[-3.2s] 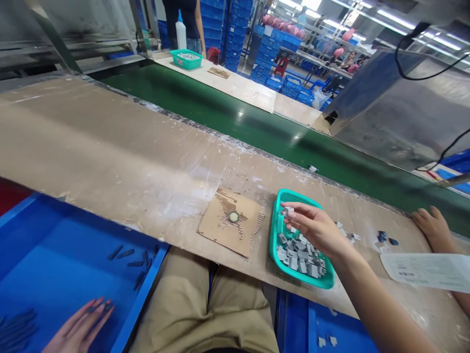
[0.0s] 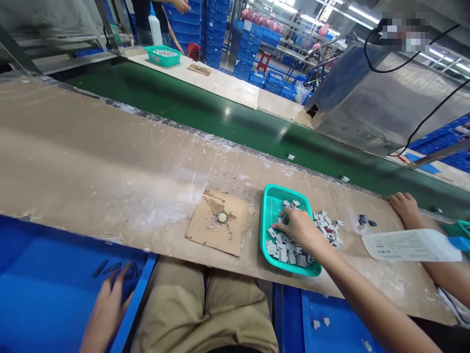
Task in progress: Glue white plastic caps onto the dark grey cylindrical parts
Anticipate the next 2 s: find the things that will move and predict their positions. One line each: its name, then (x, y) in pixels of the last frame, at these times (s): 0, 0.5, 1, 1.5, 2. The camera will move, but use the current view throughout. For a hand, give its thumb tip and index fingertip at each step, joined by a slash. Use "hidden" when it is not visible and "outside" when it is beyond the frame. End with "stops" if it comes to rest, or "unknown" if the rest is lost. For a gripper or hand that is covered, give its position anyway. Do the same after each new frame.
white plastic cap: (283, 218) (276, 209) (223, 216) (222, 218) (217, 261)
dark grey cylindrical part: hidden hidden (113, 302) (136, 285) (203, 262)
right hand: (275, 223)/(280, 219) (277, 213)/(273, 210) (225, 218)/(221, 213) (219, 220)/(222, 216) (213, 266)/(220, 256)

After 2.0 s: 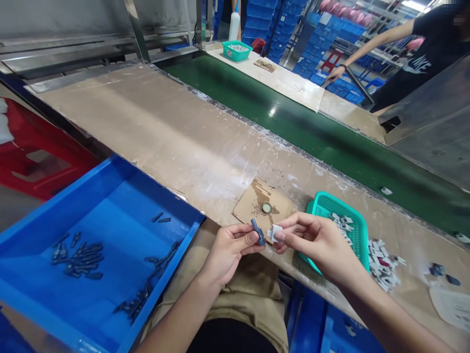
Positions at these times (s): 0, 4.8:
right hand: (276, 235)/(276, 232) (353, 228)/(331, 218)

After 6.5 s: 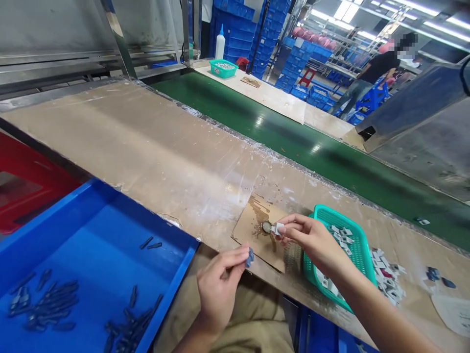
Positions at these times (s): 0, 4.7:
right hand: (277, 229)/(277, 229) (338, 243)/(330, 235)

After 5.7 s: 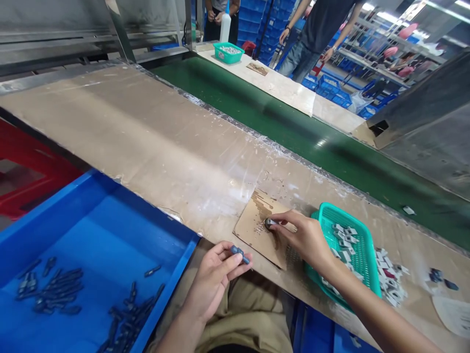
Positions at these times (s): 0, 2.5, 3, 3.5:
white plastic cap: (271, 223) (368, 176) stops
dark grey cylindrical part: (239, 255) (367, 173) stops
white plastic cap: hidden (359, 246) (342, 227) (271, 227)
dark grey cylindrical part: hidden hidden (181, 262) (210, 259)
right hand: (273, 224)/(269, 219) (331, 248)/(332, 241) (321, 224)/(311, 222) (276, 224)/(262, 218)

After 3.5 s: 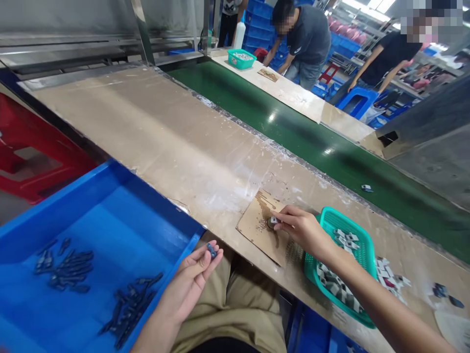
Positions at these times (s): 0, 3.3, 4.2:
white plastic cap: (274, 221) (457, 225) (457, 225)
dark grey cylindrical part: (212, 251) (466, 227) (466, 227)
white plastic cap: hidden (358, 240) (308, 243)
dark grey cylindrical part: hidden (158, 257) (280, 245)
left hand: (210, 253)/(212, 246) (153, 264)/(151, 253) (269, 248)/(264, 242)
right hand: (278, 222)/(265, 216) (338, 241)/(332, 232) (293, 242)/(289, 235)

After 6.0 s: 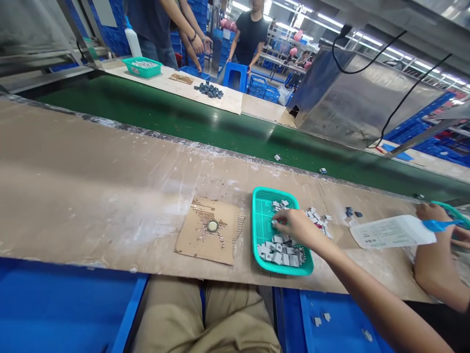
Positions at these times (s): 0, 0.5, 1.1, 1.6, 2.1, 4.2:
white plastic cap: (275, 223) (247, 212) (215, 227) (210, 267) (212, 269) (275, 155)
dark grey cylindrical part: hidden outside (188, 282) (217, 260) (227, 257) (277, 156)
right hand: (275, 223)/(271, 222) (242, 217)/(238, 209) (210, 231)/(206, 228) (192, 280)/(199, 265) (198, 291)/(205, 270) unknown

